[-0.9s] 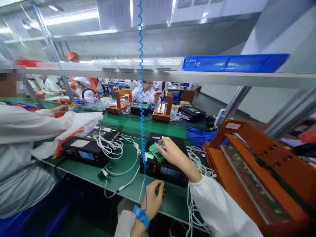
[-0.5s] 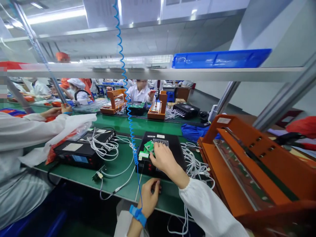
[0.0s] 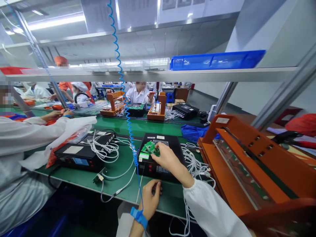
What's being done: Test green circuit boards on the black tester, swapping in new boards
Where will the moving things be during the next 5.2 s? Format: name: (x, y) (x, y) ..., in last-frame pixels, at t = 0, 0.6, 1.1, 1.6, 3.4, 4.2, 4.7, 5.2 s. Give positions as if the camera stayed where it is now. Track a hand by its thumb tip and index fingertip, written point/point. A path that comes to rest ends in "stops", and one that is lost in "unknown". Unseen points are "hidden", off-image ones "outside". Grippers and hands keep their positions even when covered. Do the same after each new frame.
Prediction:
green circuit board: (149, 147) (148, 149) (146, 148) (148, 154) stops
green circuit board: (156, 151) (156, 150) (159, 152) (162, 154) (166, 154) stops
right hand: (154, 154)/(156, 149) (154, 148)/(159, 144) (149, 150)/(147, 144) (157, 159)/(155, 149) unknown

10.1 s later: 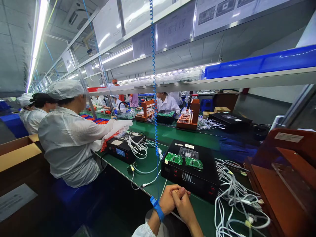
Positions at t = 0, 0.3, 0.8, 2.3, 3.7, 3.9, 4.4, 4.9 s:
right hand: (172, 190)/(170, 194) (172, 190)/(171, 195) (172, 190)/(169, 193) (171, 191)/(170, 196) (171, 191)/(171, 201) (171, 191)/(171, 200) (170, 187)/(169, 194) (178, 184)/(174, 187)

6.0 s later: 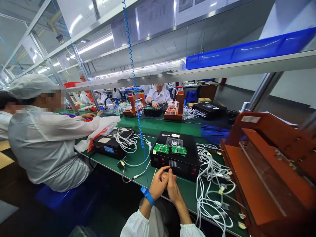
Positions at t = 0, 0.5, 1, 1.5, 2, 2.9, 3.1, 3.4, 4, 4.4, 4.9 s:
left hand: (170, 173)/(170, 166) (171, 174)/(172, 168) (171, 175)/(172, 170) (172, 174)/(173, 171) (172, 175)/(173, 171) (166, 171)/(175, 177) (170, 173)/(175, 176) (169, 172)/(174, 177) (170, 174)/(174, 176) (169, 172)/(172, 176) (168, 173)/(172, 174)

